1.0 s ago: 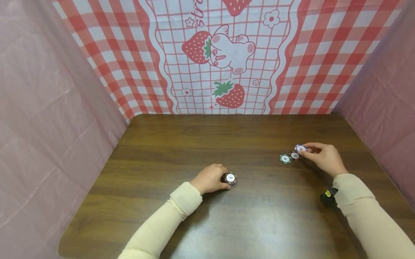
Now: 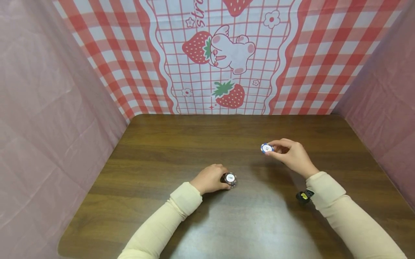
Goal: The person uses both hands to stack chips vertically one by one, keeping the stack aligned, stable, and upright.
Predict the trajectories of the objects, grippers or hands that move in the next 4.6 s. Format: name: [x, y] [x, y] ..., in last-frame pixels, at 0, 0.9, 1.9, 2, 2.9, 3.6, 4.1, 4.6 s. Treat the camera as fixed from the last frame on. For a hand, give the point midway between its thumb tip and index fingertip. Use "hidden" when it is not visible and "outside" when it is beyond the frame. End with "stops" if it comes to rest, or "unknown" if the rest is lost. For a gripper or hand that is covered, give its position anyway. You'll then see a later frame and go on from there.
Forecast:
blue poker chip: [267, 148] [241, 163] [233, 176] [233, 176] stops
right hand: [271, 150] [244, 164] [237, 177] [236, 177] [233, 178] [233, 178] [240, 168] [260, 154]

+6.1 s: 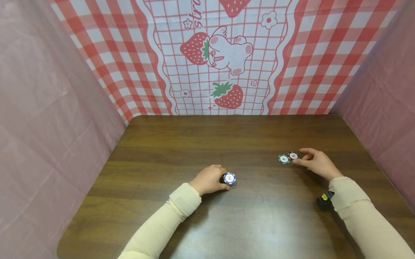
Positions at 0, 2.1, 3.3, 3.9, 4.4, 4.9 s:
brown poker chip: [293, 156] [295, 157] [270, 151] [246, 160] [237, 167] [232, 172]
right hand: [299, 155] [297, 157] [273, 153] [250, 161] [240, 168] [236, 173]

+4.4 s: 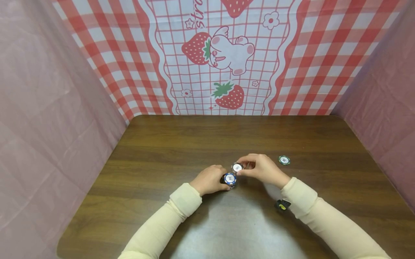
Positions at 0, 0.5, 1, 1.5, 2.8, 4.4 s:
brown poker chip: [237, 168] [232, 173] [230, 176] stops
right hand: [240, 169] [236, 173] [233, 176] [232, 178] [233, 178] [283, 150]

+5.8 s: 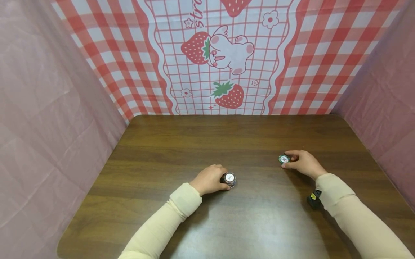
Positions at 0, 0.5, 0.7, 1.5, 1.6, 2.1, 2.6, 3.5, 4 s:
green poker chip: [284, 159] [284, 159] [284, 159] [284, 160] [283, 160] [276, 157] [262, 156] [235, 166] [230, 171]
right hand: [285, 159] [285, 159] [285, 160] [285, 161] [285, 161] [279, 157] [266, 157] [239, 167] [234, 172]

